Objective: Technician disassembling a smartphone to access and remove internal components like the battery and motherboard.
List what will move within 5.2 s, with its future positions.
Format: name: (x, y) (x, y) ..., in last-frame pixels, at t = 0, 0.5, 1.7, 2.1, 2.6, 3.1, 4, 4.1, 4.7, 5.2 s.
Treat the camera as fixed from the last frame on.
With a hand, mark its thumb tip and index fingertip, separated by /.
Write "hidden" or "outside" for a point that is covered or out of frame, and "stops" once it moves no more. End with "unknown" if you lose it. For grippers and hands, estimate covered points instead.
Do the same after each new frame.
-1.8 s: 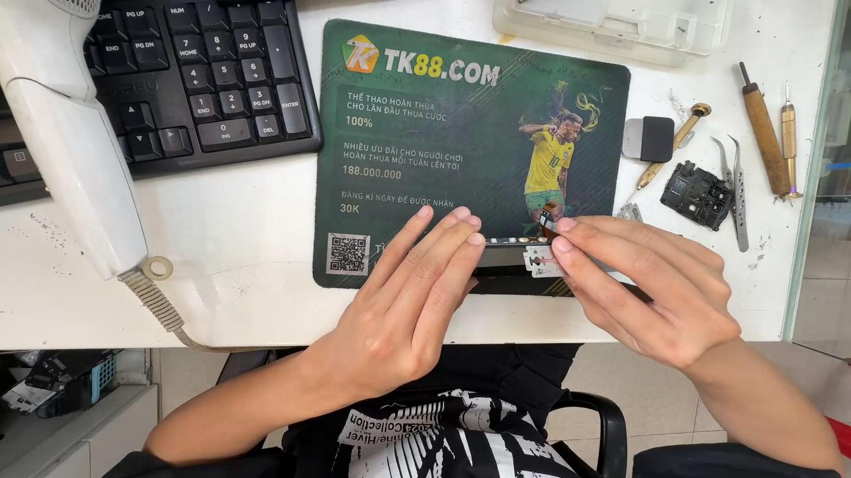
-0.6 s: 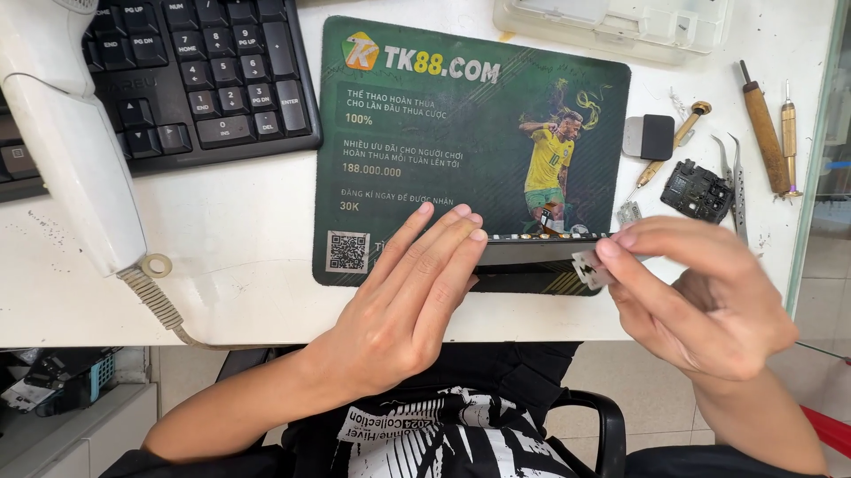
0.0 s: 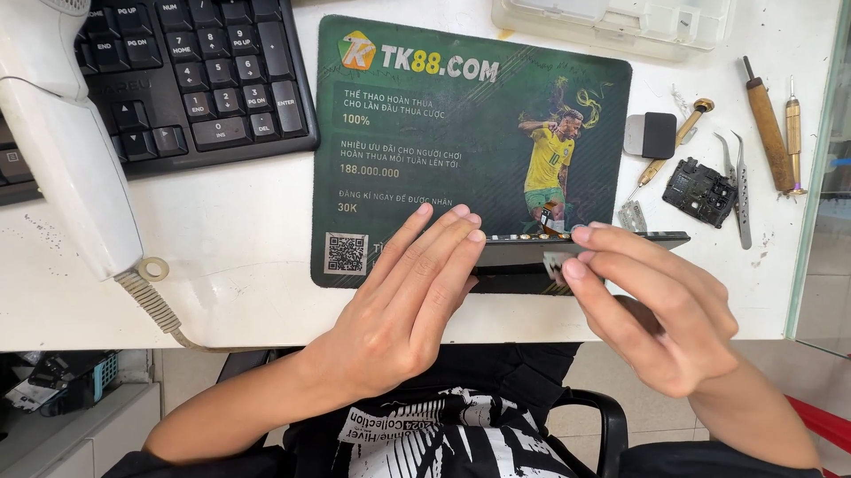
double-edge razor blade: (560, 267) (554, 260) (550, 255) (546, 254) (547, 247) (550, 249) (553, 245) (553, 245) (552, 245) (553, 259)
left hand: (468, 270)/(479, 239) (467, 271)/(478, 237) (465, 269)/(477, 238) (462, 273)/(477, 236) (464, 271)/(476, 234) (447, 283)/(478, 241) stops
right hand: (578, 251)/(577, 262) (571, 249)/(565, 255) (572, 241)/(562, 243) (573, 241)/(559, 243) (566, 235)/(564, 234) (556, 241)/(561, 242) (555, 236)/(559, 240) (556, 238)/(560, 242) (554, 238)/(560, 238) (570, 242)/(562, 241)

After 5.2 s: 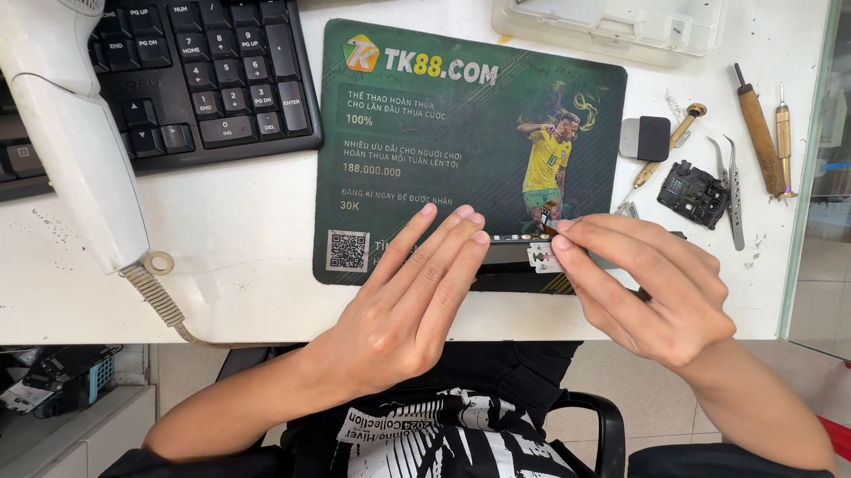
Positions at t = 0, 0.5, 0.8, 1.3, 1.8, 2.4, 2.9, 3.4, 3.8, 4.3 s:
double-edge razor blade: (549, 258) (534, 257) (536, 252) (538, 249) (539, 251) (539, 253) (544, 252) (531, 255) stops
left hand: (450, 282)/(483, 238) (446, 288)/(484, 239) (444, 290)/(482, 240) (447, 291)/(484, 243) (448, 292)/(485, 247) (468, 273)/(476, 235) (442, 283)/(477, 237) (440, 286)/(477, 237) stops
right hand: (566, 240)/(558, 240) (545, 239)/(543, 240) (540, 244)/(547, 238) (533, 250)/(541, 239) (533, 254)/(544, 232) (534, 259)/(550, 239) (569, 244)/(561, 240) (552, 237)/(545, 242) (545, 244)/(541, 247) (534, 249)/(540, 238)

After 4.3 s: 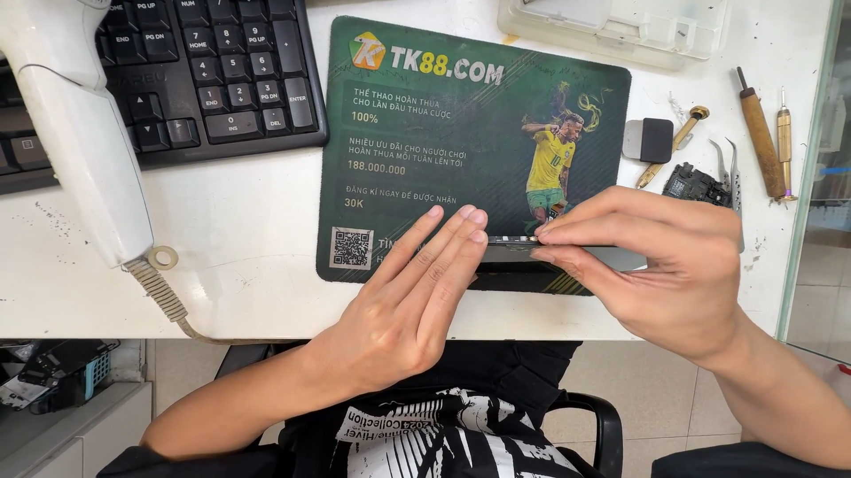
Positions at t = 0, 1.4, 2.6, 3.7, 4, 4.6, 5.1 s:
black smartphone: (551, 256) (549, 256) (528, 259) (523, 261) (523, 263) (524, 264) (497, 253)
double-edge razor blade: (531, 248) (533, 261) (521, 240) (501, 253) (500, 261) (498, 262) (485, 220)
left hand: (442, 286)/(482, 237) (466, 273)/(488, 246) (493, 242)/(484, 229) (478, 251)/(463, 239) (482, 257)/(466, 247) (475, 263)/(464, 241) (491, 272)/(462, 180)
right hand: (538, 247)/(544, 236) (543, 256)/(559, 246) (559, 247)/(575, 224) (551, 248)/(567, 248) (554, 259)/(568, 259) (532, 268)/(557, 218) (508, 210)/(511, 213)

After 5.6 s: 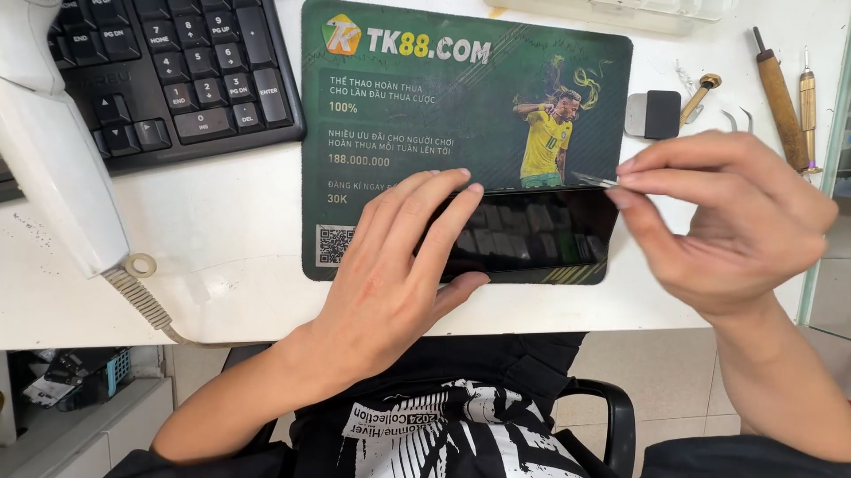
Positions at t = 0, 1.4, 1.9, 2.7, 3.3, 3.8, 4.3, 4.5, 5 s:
black smartphone: (495, 231) (508, 218) (508, 218) (508, 221) (507, 224) (507, 225) (506, 227) (504, 227) (517, 224)
double-edge razor blade: (601, 181) (589, 186) (588, 186) (583, 189) (574, 192) (569, 193) (563, 195) (557, 194) (568, 197)
left hand: (478, 263)/(476, 193) (489, 251)/(476, 186) (490, 251)/(476, 186) (470, 242)/(485, 200) (469, 244)/(485, 209) (470, 241)/(483, 211) (470, 242)/(481, 217) (471, 244)/(478, 222) (473, 246)/(476, 215)
right hand: (615, 166)/(637, 173) (598, 181)/(611, 177) (597, 181)/(611, 177) (591, 183)/(602, 188) (577, 186)/(588, 191) (575, 184)/(585, 189) (559, 191)/(578, 195) (555, 189)/(570, 194) (555, 201)/(574, 171)

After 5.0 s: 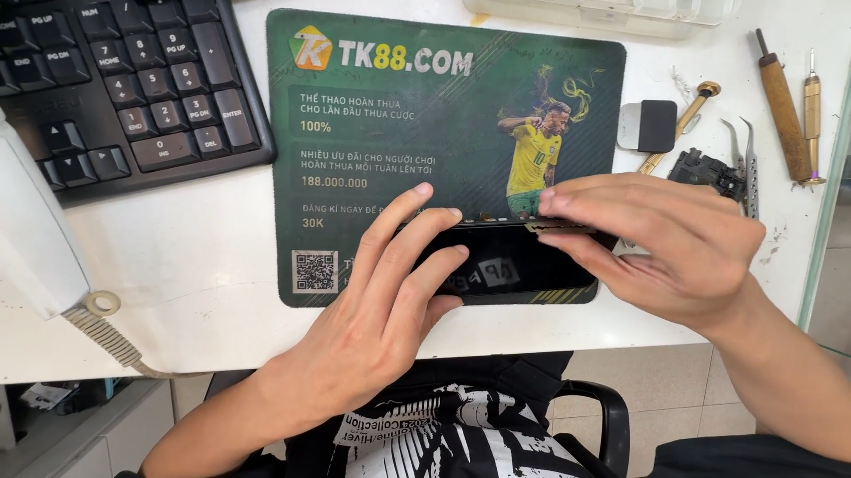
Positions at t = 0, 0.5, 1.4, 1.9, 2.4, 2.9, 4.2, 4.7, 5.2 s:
double-edge razor blade: (553, 228) (551, 230) (523, 236) (527, 233) (527, 230) (530, 230) (506, 238) (515, 234) (518, 244)
left hand: (453, 283)/(456, 251) (447, 274)/(462, 248) (440, 278)/(449, 290) (416, 283)/(453, 291) (416, 288)/(455, 291) (417, 293)/(452, 293) (427, 311)/(455, 280) (450, 286)/(440, 245) (445, 274)/(433, 226)
right hand: (540, 230)/(559, 203) (572, 230)/(576, 219) (535, 233)/(541, 223) (538, 235)/(546, 227) (532, 230)/(547, 229) (534, 233)/(548, 230) (509, 240)/(513, 214) (515, 239)/(532, 223) (545, 231)/(538, 231)

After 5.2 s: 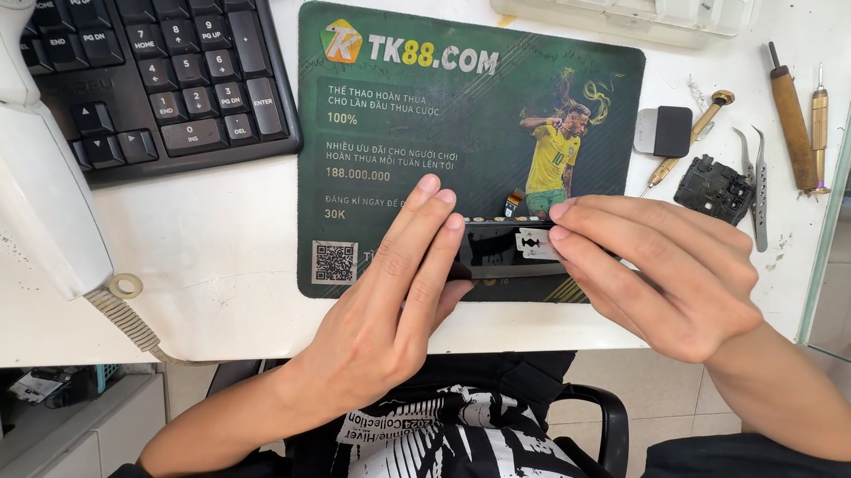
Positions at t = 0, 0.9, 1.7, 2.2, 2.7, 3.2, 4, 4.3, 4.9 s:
double-edge razor blade: (539, 243) (537, 239) (504, 241) (506, 232) (508, 232) (500, 235) (509, 222) (585, 250) (579, 251)
left hand: (464, 270)/(456, 222) (431, 275)/(469, 235) (428, 284)/(470, 250) (426, 281)/(461, 247) (428, 285)/(461, 249) (426, 283)/(459, 255) (431, 287)/(459, 254) (438, 285)/(471, 244) (446, 277)/(476, 237)
right hand: (566, 231)/(559, 231) (555, 227)/(552, 225) (510, 235)/(518, 229) (504, 226)/(513, 226) (501, 223)/(512, 230) (495, 236)/(506, 234) (489, 232)/(500, 217) (578, 235)/(585, 224) (595, 242)/(594, 237)

